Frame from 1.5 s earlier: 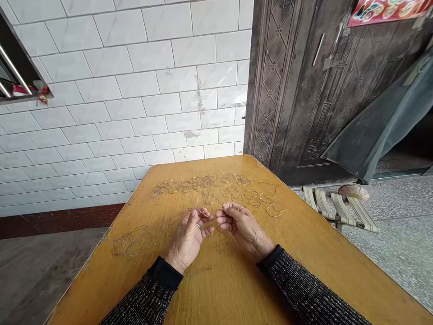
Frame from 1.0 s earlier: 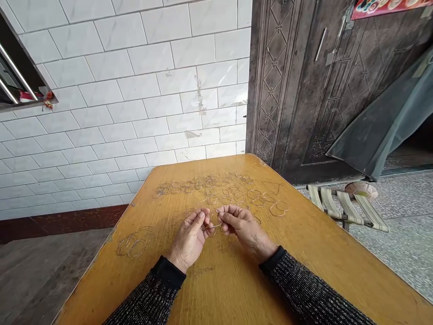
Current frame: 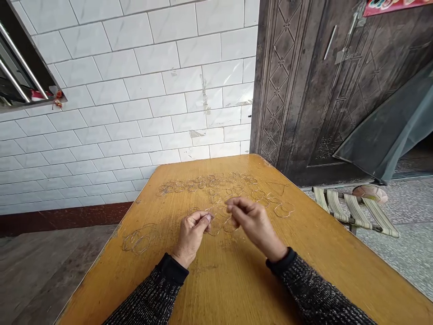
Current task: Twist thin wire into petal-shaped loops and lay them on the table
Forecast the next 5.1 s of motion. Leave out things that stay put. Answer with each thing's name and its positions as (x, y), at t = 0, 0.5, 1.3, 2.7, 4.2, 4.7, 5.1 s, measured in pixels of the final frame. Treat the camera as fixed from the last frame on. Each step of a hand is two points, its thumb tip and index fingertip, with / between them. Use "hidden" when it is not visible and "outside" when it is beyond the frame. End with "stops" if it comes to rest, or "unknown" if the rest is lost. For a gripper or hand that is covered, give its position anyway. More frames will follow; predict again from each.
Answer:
small twisted wire petal loop: (214, 225) (218, 228) (218, 235) (221, 230) (211, 238) (215, 246) (216, 244)
thin curved wire strand: (229, 222) (225, 224) (227, 221) (231, 219) (223, 225) (224, 235) (225, 234)
left hand: (211, 216)/(215, 220) (216, 222)/(217, 226) (217, 229)/(218, 234) (219, 228)/(220, 235) (215, 231)/(213, 237) (219, 241)/(217, 249) (220, 239)/(218, 246)
right hand: (229, 205)/(226, 208) (221, 215)/(215, 215) (229, 204)/(222, 219) (239, 194)/(230, 202) (233, 219)/(213, 219) (231, 224)/(217, 231) (230, 223)/(219, 231)

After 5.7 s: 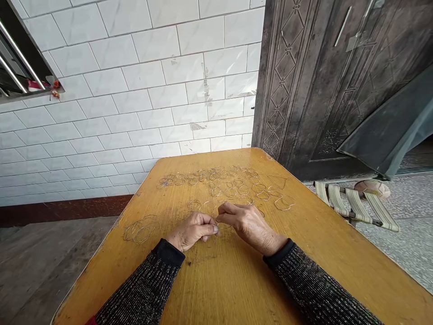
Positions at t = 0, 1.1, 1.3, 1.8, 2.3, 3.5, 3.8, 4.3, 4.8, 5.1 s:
small twisted wire petal loop: (216, 232) (200, 202) (203, 207) (216, 225) (217, 237) (215, 219) (215, 217) (215, 218) stops
thin curved wire strand: (225, 224) (222, 209) (221, 207) (223, 216) (223, 225) (221, 219) (222, 217) (221, 218) (221, 222) (223, 225)
left hand: (219, 230)/(217, 236) (196, 203)/(198, 207) (199, 205)/(201, 210) (217, 223)/(216, 229) (220, 234)/(222, 242) (214, 215)/(213, 217) (210, 210)/(215, 211) (215, 209)/(215, 214) (216, 210)/(215, 217) (217, 211)/(217, 216)
right hand: (225, 217)/(219, 225) (204, 251)/(199, 259) (227, 203)/(220, 203) (220, 209)/(221, 216) (218, 214)/(219, 222) (214, 213)/(216, 217) (219, 213)/(223, 220) (218, 208)/(222, 216) (213, 217)/(222, 219) (216, 218)/(222, 223)

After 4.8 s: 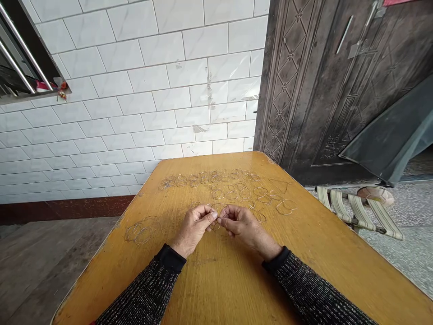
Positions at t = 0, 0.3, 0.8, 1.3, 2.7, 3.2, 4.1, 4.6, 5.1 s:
left hand: (218, 213)/(217, 220) (219, 213)/(219, 219) (213, 209)/(212, 204) (215, 212)/(214, 207) (215, 212)/(210, 208) (218, 217)/(214, 213) (221, 219)/(219, 221) (220, 218)/(218, 218) (217, 213)/(217, 218)
right hand: (215, 219)/(223, 222) (218, 221)/(223, 226) (218, 222)/(223, 227) (219, 223)/(224, 229) (218, 213)/(223, 219) (218, 214)/(224, 220) (222, 216)/(214, 213) (222, 216)/(211, 216) (222, 218)/(211, 219)

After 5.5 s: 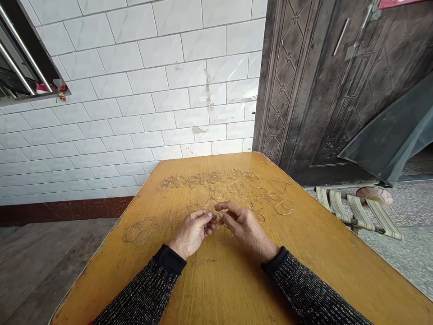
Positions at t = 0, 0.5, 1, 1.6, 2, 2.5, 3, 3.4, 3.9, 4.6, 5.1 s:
small twisted wire petal loop: (216, 219) (223, 229) (225, 229) (220, 224) (191, 213) stops
thin curved wire strand: (221, 218) (227, 220) (229, 219) (232, 212) (230, 213) (229, 215) (228, 216) (223, 218) stops
left hand: (215, 215)/(214, 218) (224, 228)/(222, 237) (226, 230)/(225, 231) (219, 221)/(217, 224) (187, 206)/(185, 205) (189, 210)/(185, 218) (185, 207)/(182, 217) (138, 222)/(142, 224) (139, 233)/(143, 228) (121, 221)/(123, 218) (132, 224)/(134, 220)
right hand: (221, 213)/(214, 211) (225, 209)/(226, 218) (226, 205)/(226, 212) (235, 194)/(234, 201) (231, 201)/(229, 205) (228, 203)/(229, 210) (227, 204)/(229, 213) (226, 209)/(225, 217) (226, 209)/(227, 219) stops

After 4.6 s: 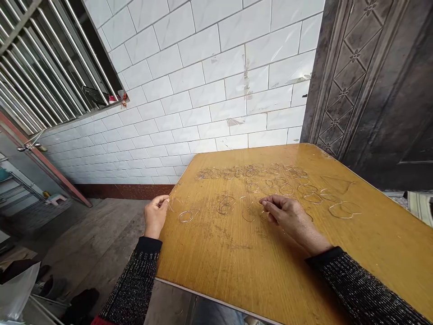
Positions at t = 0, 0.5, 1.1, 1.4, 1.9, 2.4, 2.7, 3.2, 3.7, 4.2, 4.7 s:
thin curved wire strand: (258, 210) (258, 211) (256, 209) (255, 208) (243, 218) (244, 221) (247, 222) (244, 219) (239, 223) (243, 228) (239, 225)
loose coil of thin wire: (183, 210) (186, 214) (188, 217) (200, 233) (242, 220) (242, 221) (240, 214) (240, 218) (236, 220) (234, 223) (229, 218)
left hand: (168, 200)/(170, 198) (176, 203)/(178, 201) (187, 220)/(192, 220) (198, 237)/(202, 242) (229, 221)/(229, 226) (233, 219)/(232, 222) (224, 217)/(226, 219) (226, 229)/(235, 228) (227, 220)/(226, 219) (233, 231)/(238, 220) (222, 215)/(221, 214)
right hand: (262, 201)/(263, 211) (261, 202)/(265, 213) (260, 204)/(261, 212) (260, 204)/(263, 214) (244, 224)/(245, 227) (248, 222)/(246, 223) (254, 224)/(248, 223) (250, 221)/(250, 218) (243, 225)/(247, 225) stops

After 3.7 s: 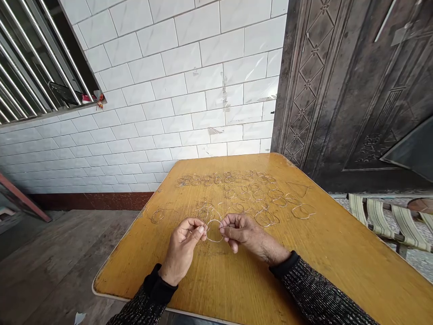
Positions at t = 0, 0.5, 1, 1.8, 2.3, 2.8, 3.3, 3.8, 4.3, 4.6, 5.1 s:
thin curved wire strand: (216, 230) (219, 235) (216, 232) (223, 215) (229, 212) (233, 216) (238, 229) (229, 216) (233, 214) (232, 217) (235, 213)
loose coil of thin wire: (209, 227) (209, 231) (204, 226) (171, 239) hidden hidden hidden hidden hidden hidden hidden
left hand: (204, 228)/(204, 228) (210, 239)/(215, 227) (199, 223)/(199, 223) (170, 231)/(169, 240) (223, 209)/(222, 206) (226, 213)/(233, 222) (234, 223)/(238, 226) (227, 216)/(224, 225) (221, 210)/(222, 218) (222, 209)/(221, 215) (225, 213)/(224, 212)
right hand: (219, 233)/(223, 232) (218, 232)/(222, 233) (218, 233)/(223, 234) (226, 215)/(232, 220) (232, 210)/(233, 213) (230, 208)/(234, 217) (228, 216)/(223, 219) (230, 209)/(227, 217) (233, 207)/(233, 212) stops

